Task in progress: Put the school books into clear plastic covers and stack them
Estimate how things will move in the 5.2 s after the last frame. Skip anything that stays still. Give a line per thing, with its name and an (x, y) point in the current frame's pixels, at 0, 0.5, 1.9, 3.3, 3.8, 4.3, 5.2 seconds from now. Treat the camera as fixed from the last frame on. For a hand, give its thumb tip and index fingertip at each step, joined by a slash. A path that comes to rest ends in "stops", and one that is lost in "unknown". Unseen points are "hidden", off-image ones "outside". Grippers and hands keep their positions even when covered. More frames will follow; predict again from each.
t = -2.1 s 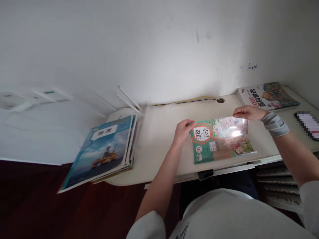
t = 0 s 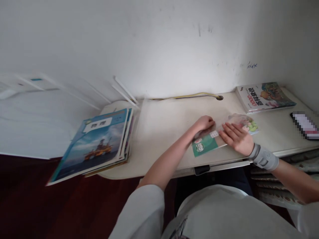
green illustrated textbook in clear cover: (224, 134) (231, 140) (231, 139) (235, 130) (254, 113) (257, 101) (264, 95)
left hand: (215, 123)/(213, 127) (215, 120)/(216, 126) (227, 130)/(218, 135) (206, 127)/(199, 131) (224, 116)/(225, 119) (240, 112)/(239, 109) (185, 134)/(177, 126)
right hand: (227, 138)/(218, 133) (237, 142)/(227, 139) (253, 125)/(260, 113) (267, 129)/(263, 125) unknown

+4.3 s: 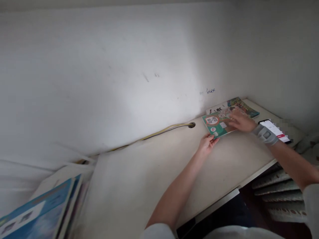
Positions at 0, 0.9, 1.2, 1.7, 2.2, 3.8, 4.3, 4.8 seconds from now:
blue physics textbook: (35, 216) (35, 216) (35, 216) (35, 216) (35, 216) (35, 216) outside (102, 197)
clear plastic book cover: hidden (171, 173) (171, 173) (163, 177) (146, 172) (151, 187) stops
left hand: (216, 135)/(214, 133) (160, 185)/(149, 177) (148, 202)/(146, 195) (158, 205)/(162, 198) (93, 236)/(86, 238) (109, 185)/(99, 176) (46, 238)/outside (93, 187)/(98, 179)
right hand: (231, 119)/(229, 114) (211, 150)/(205, 146) (201, 167)/(193, 166) (180, 203)/(174, 192) (171, 217)/(165, 194) (204, 154)/(205, 142) (203, 156)/(203, 146) (202, 161)/(201, 150)

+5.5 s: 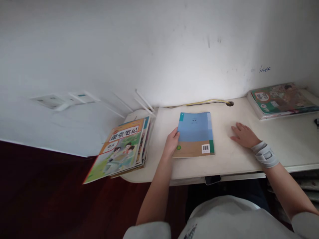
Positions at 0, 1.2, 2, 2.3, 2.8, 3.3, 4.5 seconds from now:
blue physics textbook: (194, 135) (205, 134) (204, 133) (206, 134) (210, 133) (210, 135) (210, 136)
left hand: (180, 132)/(183, 127) (220, 145)/(229, 137) (224, 148)/(229, 142) (233, 145)/(236, 139) (233, 150)/(240, 146) (237, 151)/(244, 147) (238, 127)/(234, 118)
right hand: (232, 136)/(233, 127) (234, 135)/(234, 126) (241, 133)/(242, 126) (243, 132)/(241, 126) (244, 130)/(244, 123) (237, 130)/(239, 120) (237, 119)/(237, 110)

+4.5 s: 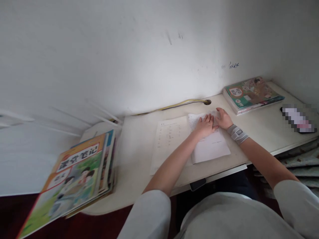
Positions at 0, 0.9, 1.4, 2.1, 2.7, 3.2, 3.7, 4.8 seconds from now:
blue physics textbook: (189, 141) (191, 140) (190, 142) (193, 138) (193, 138) (193, 138) (196, 137) (200, 136)
left hand: (218, 126)/(213, 117) (212, 128)/(212, 120) (210, 138)/(203, 126) (159, 144)/(155, 138) (157, 147)/(154, 138) (157, 149)/(159, 142) (158, 147)/(158, 143) (160, 147)/(160, 139)
right hand: (215, 117)/(215, 109) (219, 116)/(215, 111) (219, 116)/(217, 111) (212, 126)/(211, 118) (220, 147)/(218, 133) (201, 150)/(203, 132) (207, 149)/(210, 131) (212, 141)/(211, 128)

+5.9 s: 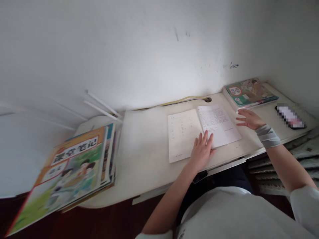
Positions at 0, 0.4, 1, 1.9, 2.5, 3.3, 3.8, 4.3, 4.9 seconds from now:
blue physics textbook: (202, 131) (202, 131) (202, 130) (194, 134) (188, 136) (194, 136) (192, 135) (200, 138) (219, 129)
clear plastic book cover: (192, 133) (193, 133) (194, 132) (187, 134) (183, 136) (192, 135) (193, 137) (201, 139) (216, 130)
left hand: (212, 148)/(211, 135) (211, 147)/(214, 134) (221, 149)/(218, 132) (169, 141)/(170, 134) (160, 131)/(167, 131) (178, 125)/(178, 130) (176, 134)/(175, 129) (183, 133)/(182, 128) (216, 114)/(220, 114)
right hand: (240, 111)/(236, 111) (229, 120)/(229, 121) (229, 123)/(226, 120) unknown

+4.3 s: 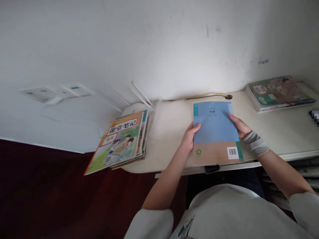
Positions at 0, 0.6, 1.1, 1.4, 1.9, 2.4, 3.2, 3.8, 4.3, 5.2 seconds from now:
blue physics textbook: (216, 132) (237, 125) (255, 132) (253, 130) (234, 127) (234, 127) (234, 127) (234, 127) (234, 127) (232, 125)
clear plastic book cover: (217, 133) (236, 125) (241, 132) (238, 130) (219, 128) stops
left hand: (202, 124)/(201, 120) (238, 110)/(241, 110) (203, 134)/(196, 125) (190, 134)/(188, 124) (179, 128)/(174, 119) (210, 121)/(209, 116) (210, 122)/(209, 116) (217, 125)/(214, 117) (219, 129)/(214, 118) (220, 127)/(215, 117)
right hand: (227, 114)/(221, 116) (259, 109)/(243, 109) (266, 128)/(263, 122) (265, 125)/(263, 118) (245, 115)/(248, 104) (212, 120)/(210, 115) (212, 121)/(211, 114) (235, 128)/(236, 117) (249, 127)/(249, 121) (247, 126)/(236, 118)

